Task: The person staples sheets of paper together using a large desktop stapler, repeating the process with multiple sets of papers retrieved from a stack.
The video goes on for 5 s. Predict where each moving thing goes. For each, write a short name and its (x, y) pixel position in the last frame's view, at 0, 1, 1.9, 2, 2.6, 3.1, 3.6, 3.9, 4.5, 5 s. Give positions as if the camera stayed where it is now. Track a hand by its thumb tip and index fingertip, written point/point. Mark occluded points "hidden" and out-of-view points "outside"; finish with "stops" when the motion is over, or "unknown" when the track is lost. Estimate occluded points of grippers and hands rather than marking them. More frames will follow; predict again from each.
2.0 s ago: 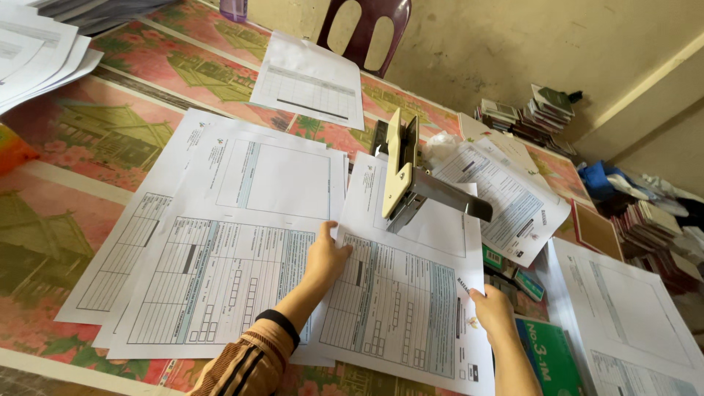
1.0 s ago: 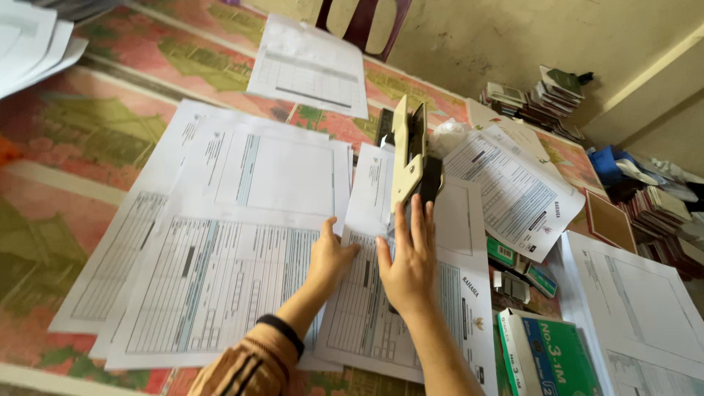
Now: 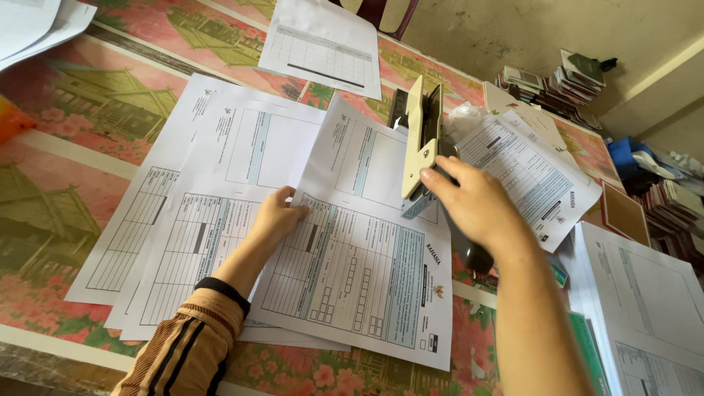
large desktop stapler: (424, 154) (438, 176) stops
set of printed forms: (365, 233) (274, 210) (247, 197) stops
set of printed forms: (649, 324) (649, 324) (691, 346) (693, 348) (597, 375) (523, 347) (519, 279) (481, 262) (472, 248) (281, 269)
left hand: (310, 219)/(308, 206) (209, 200)/(199, 180) (259, 296)/(262, 268) (262, 299)/(267, 274) (411, 340)/(414, 315) (436, 316)/(447, 313) (371, 258)/(366, 236) (348, 272)/(334, 238) (339, 277)/(330, 253) (166, 316)/(169, 321)
right hand: (419, 180)/(436, 167) (637, 379)/(608, 358) (623, 395)/(634, 395) outside (512, 382)/(506, 376) outside (664, 377)/(687, 347) (572, 349)/(582, 395) (548, 333)/(550, 357) (395, 311)/(394, 290)

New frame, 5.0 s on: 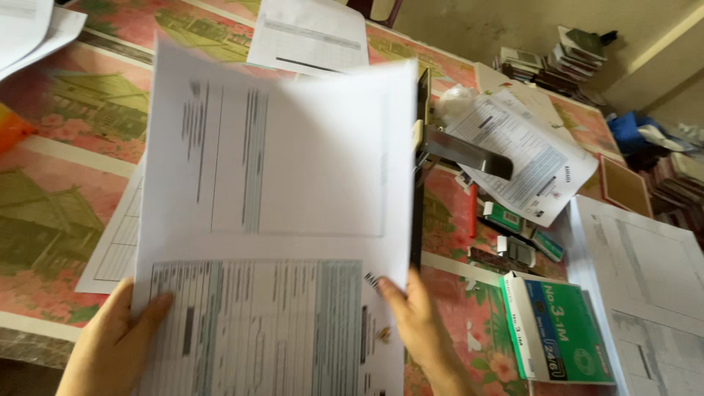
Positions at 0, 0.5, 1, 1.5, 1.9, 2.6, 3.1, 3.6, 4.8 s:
large desktop stapler: (425, 148) (425, 148) (425, 148) (412, 137) (412, 127) (412, 136) (415, 138) (413, 161) (413, 161)
set of printed forms: (275, 253) (394, 244) (418, 226) (414, 227) (414, 222) (364, 215) (360, 214) (309, 201) (267, 191)
left hand: (169, 300)/(174, 305) (325, 244)/(327, 240) (362, 224)/(354, 219) (363, 224)/(354, 219) (366, 222)/(355, 218) (314, 211)/(306, 202) (308, 211)/(301, 204) (248, 198)/(244, 195) (256, 262)/(263, 250)
right hand: (387, 288)/(387, 269) (464, 270)/(462, 262) (497, 227)/(512, 218) (414, 140)/(428, 116) (389, 198)/(402, 169) (405, 146)/(420, 141) (386, 209)/(399, 179) (517, 176)/(512, 145) (678, 353)/(680, 333)

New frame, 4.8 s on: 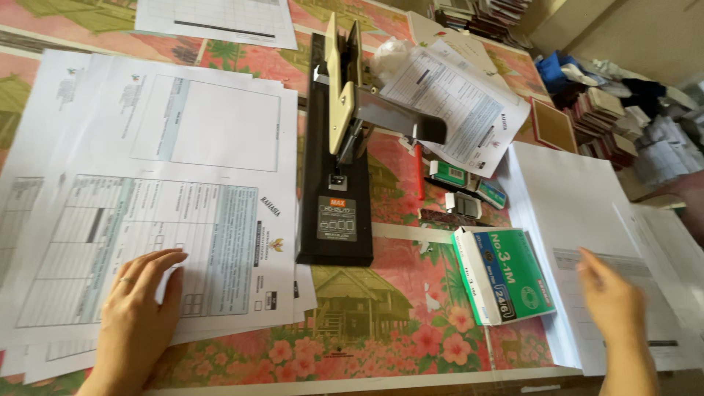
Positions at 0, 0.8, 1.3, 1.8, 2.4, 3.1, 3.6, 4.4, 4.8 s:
sheet with a printed table: (594, 253) (601, 260) (608, 263) (582, 207) (433, 132) stops
set of printed forms: hidden hidden hidden outside outside (625, 237) (636, 261) (458, 320) (456, 310)
left hand: (177, 277)/(183, 263) (180, 274)/(189, 267) (177, 274)/(189, 269) (183, 278)/(195, 270) (185, 279)/(197, 272) (192, 282)/(202, 278) (192, 283)/(201, 276) (374, 264)/(374, 246) (327, 287)/(329, 283)
right hand: (600, 278)/(601, 260) (600, 284)/(604, 292) (566, 297)/(566, 292) (541, 235)/(540, 232) (446, 177)/(447, 165) (614, 273)/(616, 258) (564, 276)/(567, 275) (335, 347)/(338, 328) (516, 296)/(512, 294)

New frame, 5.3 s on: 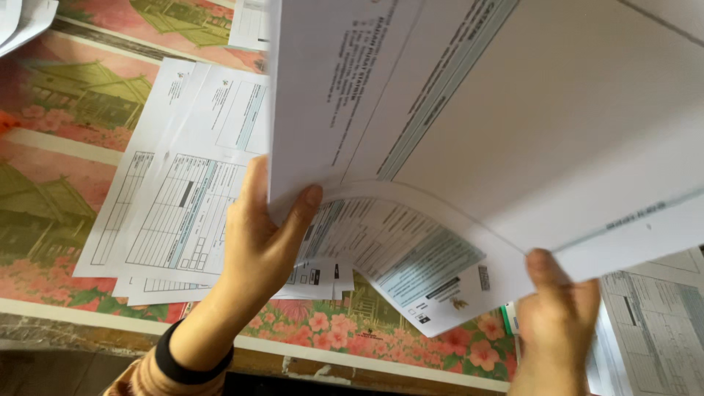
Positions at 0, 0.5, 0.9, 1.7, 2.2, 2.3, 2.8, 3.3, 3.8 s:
large desktop stapler: (393, 134) (393, 134) (393, 134) (393, 134) (393, 134) (393, 134) (393, 134) (401, 110) (396, 111)
set of printed forms: (429, 192) (406, 186) (341, 174) (377, 192) (414, 181) (415, 178) (414, 162) (401, 162) (337, 161)
left hand: (310, 192)/(296, 161) (296, 208)/(283, 193) (208, 206)/(200, 198) (330, 196)/(321, 194) (358, 188)/(345, 184) (358, 188)/(345, 184) (354, 187)/(346, 187) (359, 186)/(348, 179) (288, 173)/(277, 168)
right hand: (545, 256)/(568, 223) (514, 249)/(529, 234) (442, 235)/(457, 207) (448, 222)/(453, 216) (474, 218)/(482, 215) (472, 221)/(481, 217) (458, 31)/(444, 33) (375, 160)/(392, 132) (383, 111)/(396, 105)

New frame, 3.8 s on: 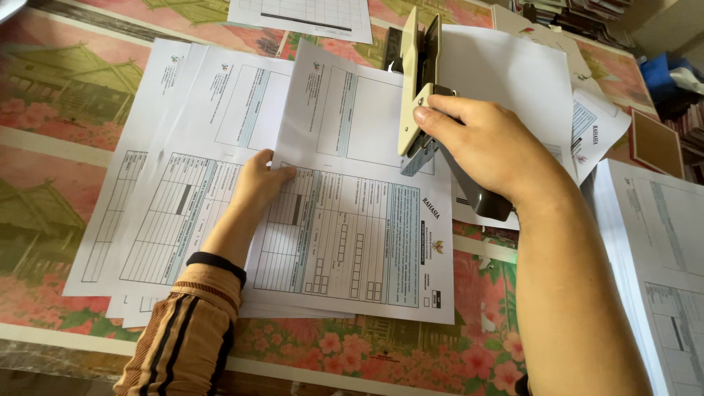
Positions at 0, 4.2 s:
large desktop stapler: (420, 105) (413, 133)
set of printed forms: (662, 275) outside
right hand: (414, 118)/(426, 106) outside

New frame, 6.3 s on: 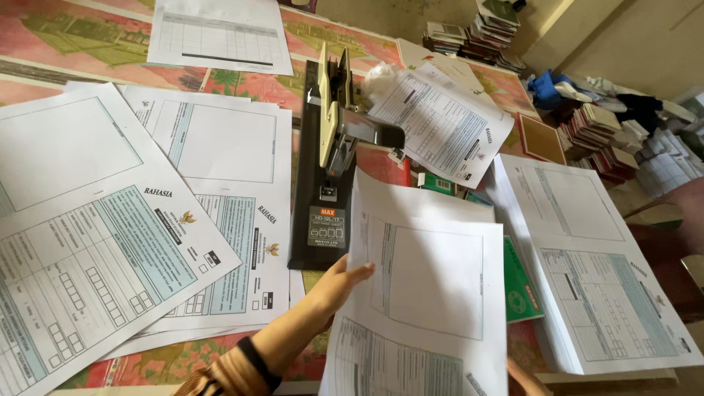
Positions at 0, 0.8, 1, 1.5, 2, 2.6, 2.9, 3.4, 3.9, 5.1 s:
large desktop stapler: (331, 148) (331, 148) (331, 148) (331, 148) (331, 148) (331, 148) (331, 148) (331, 148) (331, 148) (330, 121)
set of printed forms: (424, 314) (441, 240) (403, 217) (384, 217) (396, 199) (209, 292) (314, 246) (355, 211) (348, 210) (296, 209)
left hand: (371, 272)/(376, 266) (313, 228)/(290, 158) (267, 251)/(257, 206) (264, 265)/(246, 236) (256, 265)/(257, 253) (98, 360)/(116, 347) (232, 264)/(239, 253) (295, 218)/(282, 207) (294, 218)/(282, 206) (235, 216)/(229, 205)
right hand: (498, 389)/(499, 358) (551, 314)/(570, 258) (467, 300)/(468, 289) (458, 302)/(472, 289) (446, 282)/(442, 278) (311, 301)/(306, 296) (390, 256)/(389, 250) (413, 228)/(426, 221) (395, 18)/(388, 32) (302, 126)/(310, 123)

